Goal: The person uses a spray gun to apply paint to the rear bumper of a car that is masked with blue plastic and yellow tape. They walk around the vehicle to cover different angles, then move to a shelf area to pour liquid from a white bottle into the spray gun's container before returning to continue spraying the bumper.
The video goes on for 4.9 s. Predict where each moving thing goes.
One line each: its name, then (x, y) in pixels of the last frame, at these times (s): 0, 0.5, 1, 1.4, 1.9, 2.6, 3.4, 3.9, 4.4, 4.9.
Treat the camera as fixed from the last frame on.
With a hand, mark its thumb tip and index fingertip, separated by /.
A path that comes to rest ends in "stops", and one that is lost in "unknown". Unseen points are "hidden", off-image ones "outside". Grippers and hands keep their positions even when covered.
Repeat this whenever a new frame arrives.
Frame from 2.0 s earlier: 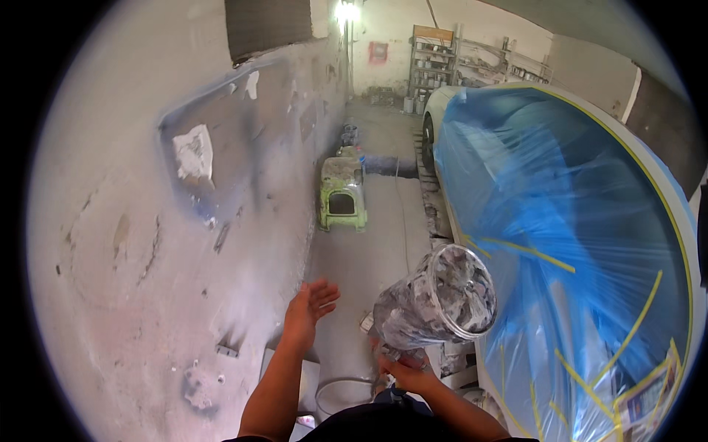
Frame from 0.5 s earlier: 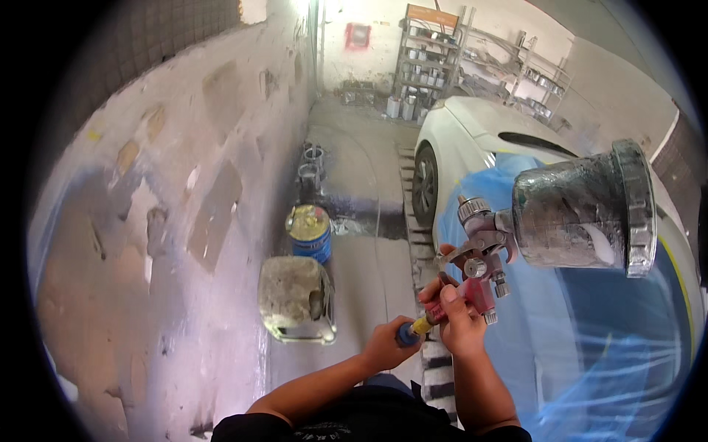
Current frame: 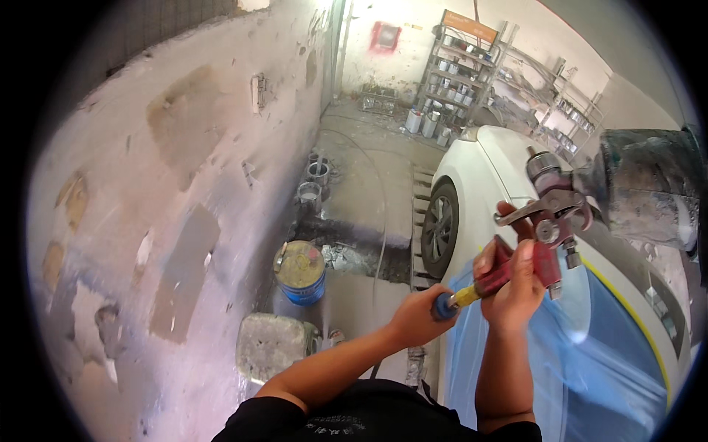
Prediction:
paint spray gun with cup: (586, 208) (415, 191) (423, 152) (427, 98) (426, 50) (404, 82) (455, 55) (447, 88) (450, 77) (444, 81)
round spray gun cup lid: (695, 188) (423, 160) (439, 129) (450, 77) (450, 28) (415, 66) (479, 48) (469, 91) (467, 87) (451, 82)
air hose with coupler: (440, 309) (420, 281) (414, 220) (399, 150) (392, 103) (398, 128) (413, 87) (391, 102) (407, 73) (427, 111)
left hand: (458, 316)/(453, 296) (358, 300)/(347, 294) (360, 251)/(350, 253) (356, 213)/(349, 217) (340, 213)/(334, 220) (398, 152)/(393, 148) (402, 111)/(396, 114) (376, 125)/(373, 126) (387, 85)/(388, 85) (409, 102)/(413, 104)
right hand: (528, 241)/(519, 209) (407, 220)/(409, 233) (412, 172)/(411, 178) (413, 110)/(409, 114) (415, 62)/(411, 65) (396, 91)/(399, 91) (442, 56)/(442, 58) (429, 83)/(432, 86) (437, 67)/(440, 68) (431, 76)/(439, 78)

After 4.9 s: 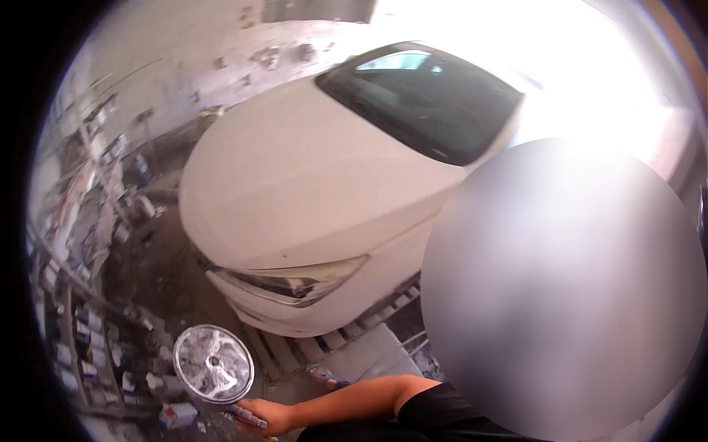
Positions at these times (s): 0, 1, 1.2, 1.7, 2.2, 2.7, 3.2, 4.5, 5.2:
paint spray gun with cup: (225, 387) outside (253, 436) (202, 392) (172, 388) (137, 388) (106, 390) (89, 358) (109, 394)
round spray gun cup lid: (214, 364) (243, 423) (252, 415) (197, 358) (164, 356) (127, 361) (90, 374) (69, 343) (101, 360)
air hose with coupler: (329, 380) outside outside outside outside outside outside (126, 435) (130, 439)
left hand: (274, 437)/(264, 429) outside outside (246, 420)/(223, 428) (212, 405)/(196, 407) (176, 401)/(167, 405) (124, 385)/(108, 397) (108, 349)/(94, 353) (114, 391)/(106, 411)
right hand: (246, 428)/(225, 404) (255, 436)/(245, 429) (213, 392)/(213, 388) (179, 380)/(161, 346) (149, 373)/(130, 349) (115, 382)/(98, 361) (99, 386)/(83, 376) (70, 327)/(68, 338) (90, 353)/(110, 381)

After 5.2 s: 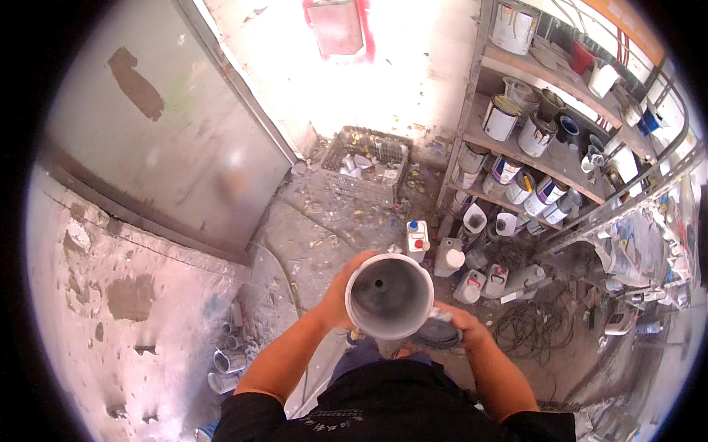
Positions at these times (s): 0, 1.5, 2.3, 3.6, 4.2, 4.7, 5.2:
paint spray gun with cup: (387, 301) (274, 196) (297, 206) (464, 268) (420, 249) (443, 280) (434, 310)
round spray gun cup lid: (438, 330) (453, 313) (468, 310) (492, 314) (449, 284) (472, 307) (466, 323)
air hose with coupler: (294, 304) (302, 333) (323, 318) (379, 297) (384, 274) (406, 260) (404, 272)
left hand: (381, 323)/(375, 256) (291, 243)/(290, 246) (313, 241)/(310, 241) (468, 310)/(464, 309) (435, 290)/(426, 283) (456, 311)/(441, 301) (455, 337)/(442, 329)
right hand: (457, 320)/(414, 304) (472, 298)/(444, 293) (490, 297)/(467, 290) (520, 298)/(498, 299) (619, 285)/(612, 290) (681, 206)/(679, 209) (672, 183)/(671, 186)

